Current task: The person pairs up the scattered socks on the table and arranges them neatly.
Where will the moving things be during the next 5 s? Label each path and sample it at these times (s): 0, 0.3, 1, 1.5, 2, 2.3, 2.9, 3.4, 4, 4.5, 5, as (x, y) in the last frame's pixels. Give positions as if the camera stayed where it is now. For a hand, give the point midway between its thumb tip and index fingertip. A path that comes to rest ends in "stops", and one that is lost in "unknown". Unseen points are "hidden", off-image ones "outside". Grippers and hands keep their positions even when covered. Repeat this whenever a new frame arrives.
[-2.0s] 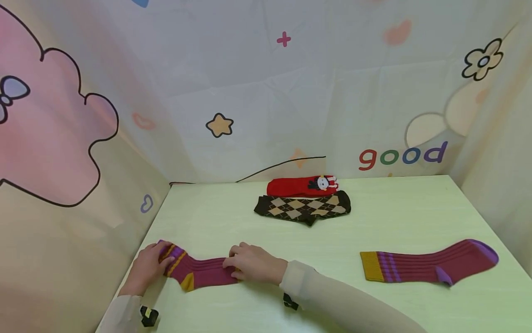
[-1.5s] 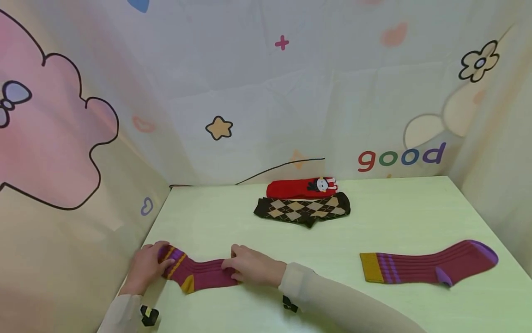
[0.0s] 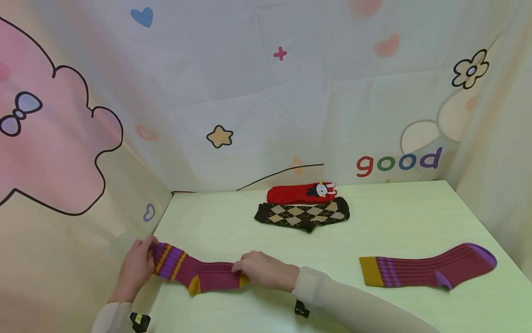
magenta sock with purple cuff and yellow heel and toe: (199, 274) (202, 270) (215, 265) (227, 262) (240, 259) (249, 258) (271, 256) (289, 255) (301, 255) (306, 254) (308, 255)
left hand: (165, 243) (168, 243) (178, 239) (187, 237) (199, 236) (209, 236) (230, 236) (248, 236) (260, 239) (264, 241) (266, 243)
right hand: (244, 267) (248, 266) (261, 260) (276, 254) (291, 248) (300, 247) (319, 243) (337, 240) (345, 239) stops

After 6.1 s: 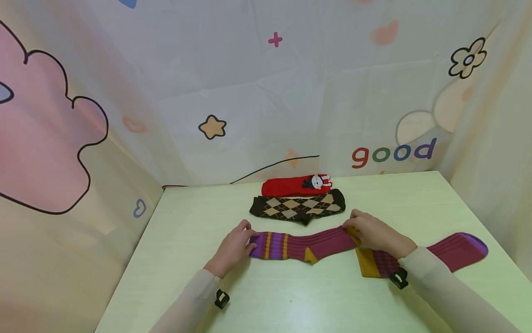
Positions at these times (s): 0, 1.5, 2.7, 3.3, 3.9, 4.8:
left hand: (262, 235) (265, 234) (329, 238) (355, 246) (369, 252) (372, 259)
right hand: (345, 230) (346, 228) (406, 220) (429, 224) (441, 230) (447, 236)

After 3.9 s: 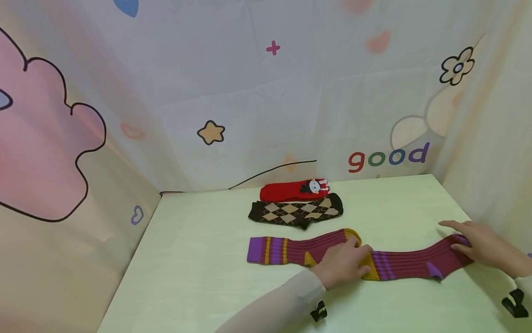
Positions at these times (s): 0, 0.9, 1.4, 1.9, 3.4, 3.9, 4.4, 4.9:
magenta sock with yellow cuff and purple heel and toe: (422, 263) (422, 263) (422, 260) (423, 262) (422, 261) (416, 257) (404, 252) (393, 247)
left hand: (368, 254) (371, 262) (370, 262) (372, 263) (368, 254) (364, 247) (357, 241) (348, 238)
right hand: (436, 231) (443, 237) (443, 239) (442, 237) (444, 230) (448, 230) (443, 230) (437, 228)

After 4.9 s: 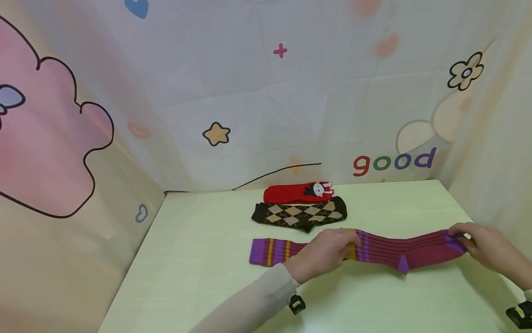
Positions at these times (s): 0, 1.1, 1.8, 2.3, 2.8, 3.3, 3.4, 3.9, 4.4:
magenta sock with yellow cuff and purple heel and toe: (400, 252) (376, 244) (352, 239) (336, 238) (324, 243) (317, 244) (315, 244) (310, 248) (311, 251)
left hand: (352, 242) (327, 235) (303, 231) (287, 231) (276, 232) (269, 235) (268, 236) (264, 238) (265, 240)
right hand: (443, 234) (420, 224) (396, 218) (378, 217) (367, 219) (359, 221) (358, 222) (353, 224) (352, 227)

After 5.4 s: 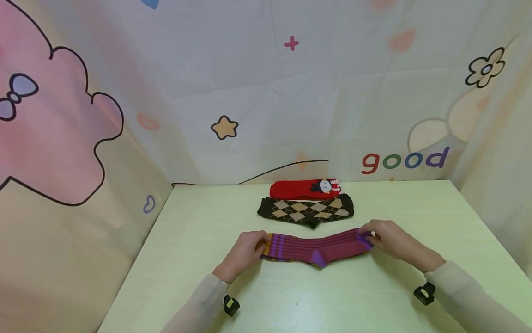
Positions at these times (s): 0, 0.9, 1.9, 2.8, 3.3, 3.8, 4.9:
magenta sock with yellow cuff and purple heel and toe: (315, 249) (315, 249) (314, 250) (315, 250) (315, 250) (313, 244) (311, 236)
left hand: (271, 238) (273, 242) (278, 243) (283, 248) (282, 247) (281, 242) (280, 233)
right hand: (358, 232) (359, 235) (349, 234) (342, 248) (342, 248) (341, 243) (338, 234)

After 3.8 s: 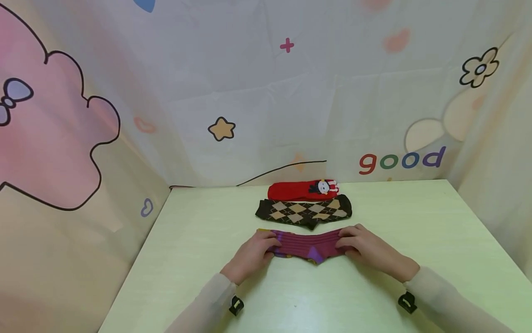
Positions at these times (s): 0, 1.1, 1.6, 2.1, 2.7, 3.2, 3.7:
left hand: (279, 243) (278, 234) (278, 234) (278, 234) (279, 234) (272, 228) unknown

